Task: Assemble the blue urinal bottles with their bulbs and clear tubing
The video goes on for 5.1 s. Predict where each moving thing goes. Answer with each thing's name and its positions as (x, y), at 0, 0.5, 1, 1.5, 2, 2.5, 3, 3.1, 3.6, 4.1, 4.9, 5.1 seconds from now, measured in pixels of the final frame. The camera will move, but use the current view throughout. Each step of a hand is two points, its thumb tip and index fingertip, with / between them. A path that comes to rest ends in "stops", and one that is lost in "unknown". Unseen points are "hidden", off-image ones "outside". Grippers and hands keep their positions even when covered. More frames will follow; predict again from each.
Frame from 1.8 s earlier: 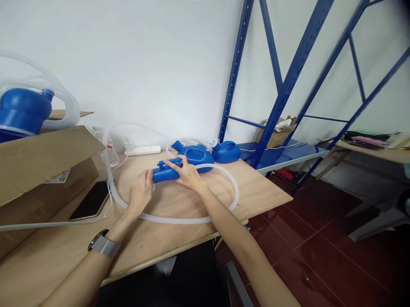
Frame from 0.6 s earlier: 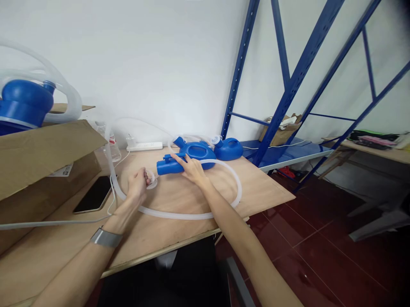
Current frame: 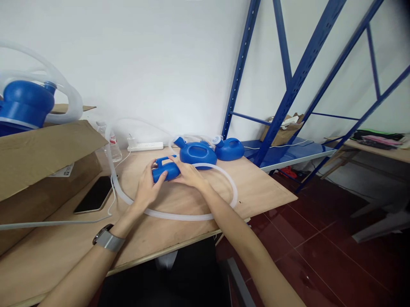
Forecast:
long clear tube: (177, 217) (176, 217) (176, 217) (176, 217) (176, 218) (177, 218) (178, 218) (178, 217) (178, 222) (176, 224) (178, 228) (179, 229)
left hand: (164, 171)/(157, 160) (153, 166)/(151, 165) (150, 167)/(149, 164) (150, 166)/(149, 164) (149, 166)/(149, 164) (150, 167)/(148, 163) (165, 176)/(162, 169) (165, 176)/(163, 169) (151, 164)/(145, 159) (157, 173)/(152, 164) (152, 167)/(148, 161) (153, 166)/(149, 162)
right hand: (169, 181)/(168, 155) (172, 173)/(171, 164) (172, 167)/(168, 166) (171, 171)/(167, 166) (172, 171)/(170, 168) (173, 164)/(175, 159) (177, 166)/(175, 163) (178, 166)/(175, 162) (177, 162)/(171, 163) (178, 179)/(176, 175) (180, 164)/(177, 161) (178, 164)/(177, 158)

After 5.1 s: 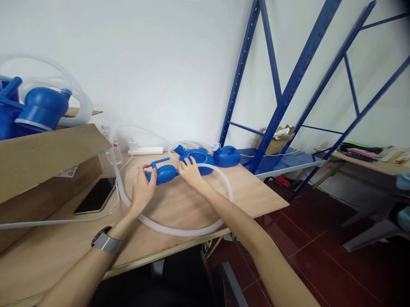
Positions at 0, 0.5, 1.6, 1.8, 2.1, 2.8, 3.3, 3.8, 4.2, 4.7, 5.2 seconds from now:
small blue bulb with handle: (163, 174) (167, 175) (160, 173) (161, 175) (163, 175) (161, 174) (170, 179) (169, 167) (168, 155) (166, 156) (174, 162)
long clear tube: (176, 232) (175, 231) (175, 230) (175, 230) (175, 230) (174, 230) (174, 227) (174, 224) (171, 212) stops
left hand: (155, 169)/(150, 166) (160, 178)/(156, 168) (152, 172)/(146, 163) (153, 174)/(148, 164) (156, 175)/(150, 165) (153, 175)/(148, 166) (165, 188)/(168, 188) unknown
right hand: (178, 168)/(177, 163) (178, 181)/(182, 181) (173, 176)/(174, 170) (174, 177)/(174, 173) (175, 176)/(175, 173) (176, 176)/(172, 170) unknown

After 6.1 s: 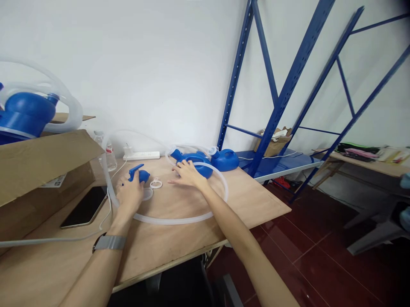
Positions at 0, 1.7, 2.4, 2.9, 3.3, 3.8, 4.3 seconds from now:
small blue bulb with handle: (139, 177) (148, 177) stops
long clear tube: (167, 222) (153, 228) (149, 233) (134, 228) (155, 234) (157, 248) (156, 245)
right hand: (169, 178)/(172, 171) (182, 154)/(176, 149) (173, 153)/(172, 152) (175, 156)/(175, 146) (178, 165)/(184, 159) (178, 166)/(183, 161) (178, 167)/(182, 162)

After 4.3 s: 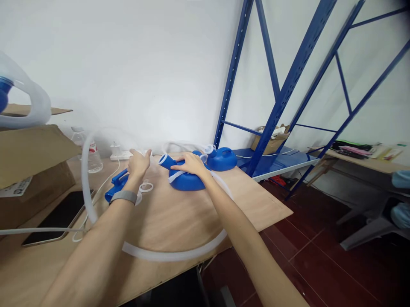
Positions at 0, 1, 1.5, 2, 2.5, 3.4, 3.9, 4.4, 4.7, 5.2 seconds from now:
long clear tube: (144, 258) (140, 252) (140, 253) (139, 251) (139, 250) (138, 250) (135, 249) stops

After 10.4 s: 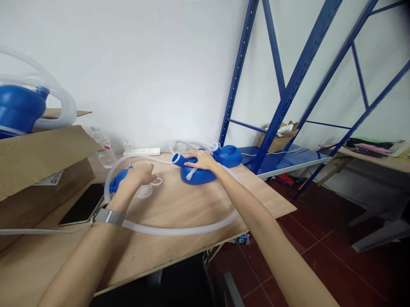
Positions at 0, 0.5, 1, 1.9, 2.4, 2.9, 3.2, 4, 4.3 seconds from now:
small blue bulb with handle: (119, 180) (119, 180) (122, 179) (147, 175) (148, 176) (151, 175) (159, 172) stops
long clear tube: (154, 231) (159, 247) stops
white plastic ring: (156, 182) (152, 184) (157, 185) (152, 167) (158, 168) (163, 168) (174, 162) (178, 166) (178, 164)
left hand: (157, 176)/(153, 173) (148, 190)/(148, 186) (133, 184)/(124, 172) (155, 176)/(144, 159) (158, 176)/(142, 158) (159, 178)/(142, 159) (165, 178)/(152, 160) (163, 178)/(154, 165) (164, 178)/(155, 166)
right hand: (184, 164)/(186, 159) (157, 183)/(153, 178) (160, 187)/(156, 184) (154, 169)/(150, 161) (154, 168)/(149, 162) (157, 166)/(153, 159) (173, 156)/(168, 155) (177, 152)/(164, 160) (175, 154)/(164, 160)

